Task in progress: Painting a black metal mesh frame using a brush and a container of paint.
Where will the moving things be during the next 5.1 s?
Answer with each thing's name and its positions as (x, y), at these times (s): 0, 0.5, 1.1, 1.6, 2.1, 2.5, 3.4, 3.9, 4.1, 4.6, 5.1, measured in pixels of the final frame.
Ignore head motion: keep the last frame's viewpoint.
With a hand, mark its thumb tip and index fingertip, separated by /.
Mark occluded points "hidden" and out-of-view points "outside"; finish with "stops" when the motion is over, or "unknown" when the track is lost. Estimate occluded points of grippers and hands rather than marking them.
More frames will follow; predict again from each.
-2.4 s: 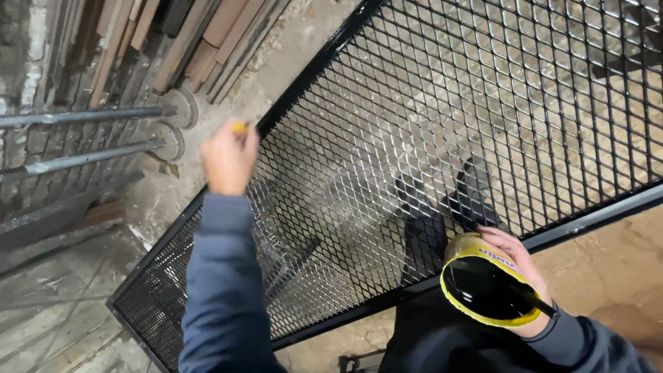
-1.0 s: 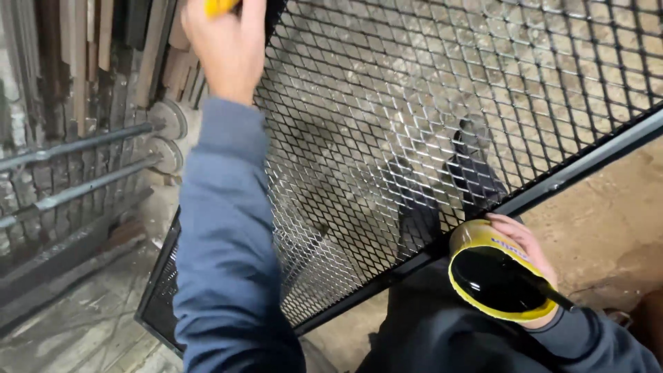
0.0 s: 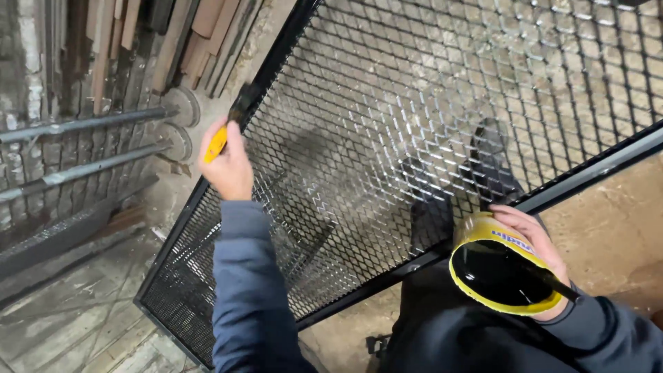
yellow-handled paintbrush: (230, 124) (251, 93) outside (237, 201) outside outside (333, 354) (262, 226) (268, 164) (257, 153) (231, 168)
yellow container of black paint: (502, 268) (504, 270) (517, 273) (477, 260) (406, 254) (395, 269) (391, 268) (415, 245) (432, 255) (443, 255) (443, 253)
left hand: (233, 123)/(227, 116) (261, 92)/(250, 94) outside (237, 203)/(234, 196) outside (347, 372)/(333, 367) (341, 354)/(328, 347) (238, 241)/(253, 226) (262, 169)/(261, 157) (255, 154)/(254, 145) (231, 165)/(225, 162)
right hand: (486, 271)/(499, 219) (487, 274)/(500, 222) (497, 278)/(512, 226) (460, 288)/(471, 212) (401, 278)/(403, 216) (398, 286)/(396, 232) (396, 285)/(392, 230) (412, 269)/(414, 205) (424, 271)/(429, 213) (430, 284)/(436, 216) (428, 282)/(437, 210)

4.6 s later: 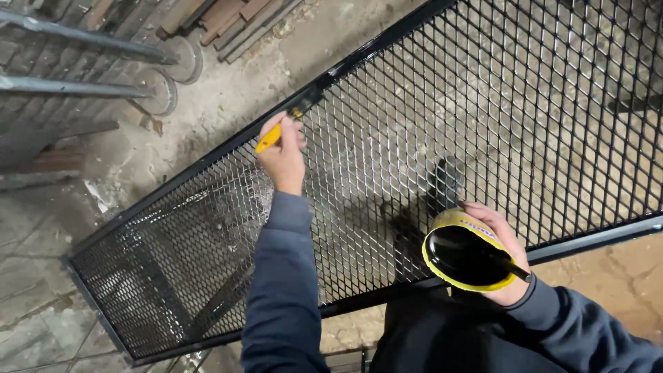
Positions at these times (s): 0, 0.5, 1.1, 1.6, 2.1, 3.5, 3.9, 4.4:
yellow-handled paintbrush: (287, 121) (260, 126) (304, 70) (295, 89) (320, 68) (244, 165) (374, 333) (404, 298)
yellow container of black paint: (466, 252) (465, 250) (466, 257) (461, 258) (467, 262) (457, 250) (426, 234) (415, 245)
left hand: (286, 121)/(285, 112) (262, 122)/(256, 118) (304, 75)/(301, 64) (302, 86)/(290, 85) (320, 74)/(317, 62) (242, 171)/(237, 158) (374, 333)/(379, 311) (410, 305)/(421, 282)
right hand: (446, 279)/(467, 214) (444, 276)/(468, 210) (452, 278)/(471, 219) (450, 277)/(469, 220) (455, 278)/(472, 224) (449, 276)/(465, 210) (415, 259)/(438, 201) (412, 263)/(430, 206)

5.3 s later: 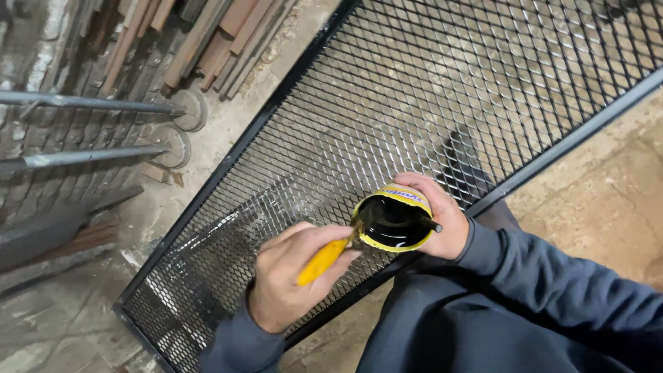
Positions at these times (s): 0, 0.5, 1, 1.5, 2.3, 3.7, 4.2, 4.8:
yellow-handled paintbrush: (342, 245) (266, 197) (248, 163) (242, 159) (265, 105) (235, 193) (309, 226) (321, 214)
yellow container of black paint: (394, 219) (418, 217) (434, 218) (440, 216) (446, 215) (482, 190) (468, 180) (455, 170)
left hand: (352, 251)/(342, 228) (251, 202)/(262, 193) (244, 165)/(245, 158) (241, 159)/(239, 154) (271, 105)/(266, 98) (237, 189)/(238, 186) (300, 240)/(306, 225) (307, 237)/(315, 214)
right hand: (397, 237)/(399, 180) (414, 236)/(414, 178) (421, 237)/(426, 180) (427, 235)/(429, 177) (433, 244)/(441, 175) (459, 223)/(457, 171) unknown

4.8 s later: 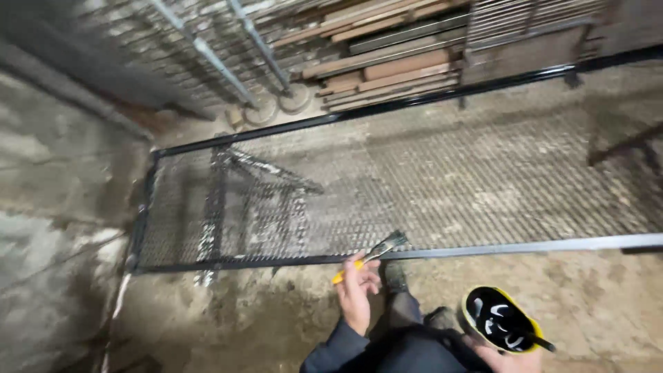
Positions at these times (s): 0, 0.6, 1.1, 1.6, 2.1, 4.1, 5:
yellow-handled paintbrush: (369, 257) (365, 251) (359, 240) (375, 163) (403, 142) (310, 173) (467, 286)
yellow container of black paint: (499, 320) (484, 307) (483, 311) (480, 339) (471, 369) (451, 303) (442, 301)
left hand: (346, 262)/(362, 253) (352, 256)/(359, 248) (357, 244)/(355, 236) (377, 164)/(375, 156) (400, 147)/(398, 140) (323, 190)/(325, 182) (458, 295)/(484, 277)
right hand: (468, 341)/(484, 304) (466, 335)/(472, 299) (450, 329)/(463, 302) (446, 346)/(487, 316) outside/(485, 342) (433, 317)/(470, 293) (427, 317)/(463, 280)

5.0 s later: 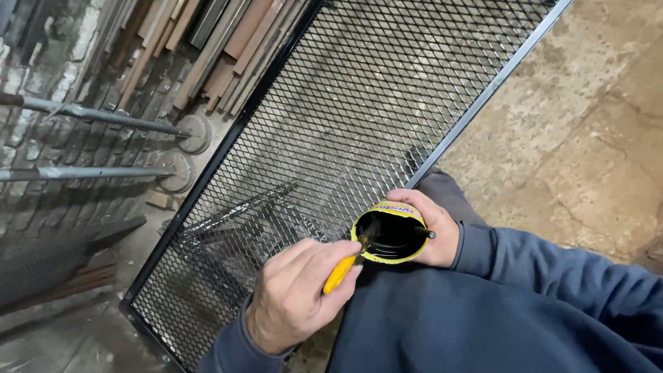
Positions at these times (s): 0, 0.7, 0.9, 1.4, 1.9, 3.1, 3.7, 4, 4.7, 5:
yellow-handled paintbrush: (350, 259) (353, 251) (350, 251) (283, 263) (227, 210) (205, 196) (255, 74) (232, 142) (244, 101) (244, 126)
yellow container of black paint: (391, 232) (389, 237) (388, 237) (403, 232) (425, 229) (433, 226) (453, 236) (444, 235) stops
left hand: (355, 269)/(351, 241) (357, 260)/(356, 232) (355, 261)/(352, 234) (255, 278)/(270, 269) (225, 215)/(223, 208) (206, 195)/(202, 193) (263, 75)/(259, 75) (230, 145)/(228, 140) (247, 102)/(243, 96) (245, 129)/(243, 120)
right hand: (393, 257)/(389, 197) (391, 258)/(388, 202) (391, 259)/(385, 202) (403, 255)/(390, 197) (416, 255)/(414, 197) (423, 239)/(426, 192) (444, 238)/(448, 202) (438, 232)/(437, 203) (436, 235)/(438, 197) (438, 229)/(438, 199)

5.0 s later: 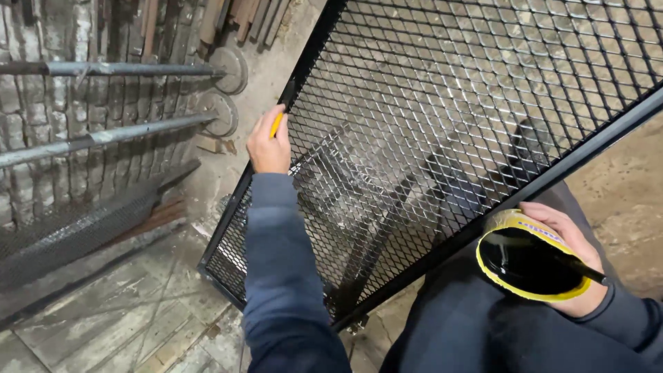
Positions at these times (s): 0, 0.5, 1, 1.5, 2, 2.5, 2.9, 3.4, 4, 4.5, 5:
yellow-handled paintbrush: (282, 114) (278, 93) (235, 181) (281, 92) (280, 238) (312, 367) outside (413, 370) (404, 369) (327, 296) (273, 204)
yellow container of black paint: (531, 259) (526, 259) (522, 255) (537, 248) (527, 221) (450, 252) (448, 270) (450, 275) (448, 272) (446, 263) (491, 241)
left hand: (284, 116)/(280, 106) (277, 97)/(272, 88) (235, 176)/(228, 175) (280, 91)/(277, 86) (278, 240)/(278, 235) outside/(295, 361) outside (423, 372)/(409, 364) (415, 368)/(400, 361) (298, 307)/(313, 299) (267, 206)/(268, 198)
right hand: (526, 258)/(527, 213) (509, 269)/(517, 213) (505, 266)/(513, 210) (513, 270)/(533, 205) (510, 255)/(510, 189) (460, 282)/(441, 217) (462, 294)/(438, 233) (460, 296)/(438, 237) (459, 294)/(436, 234) (453, 287)/(430, 229) (475, 265)/(473, 197)

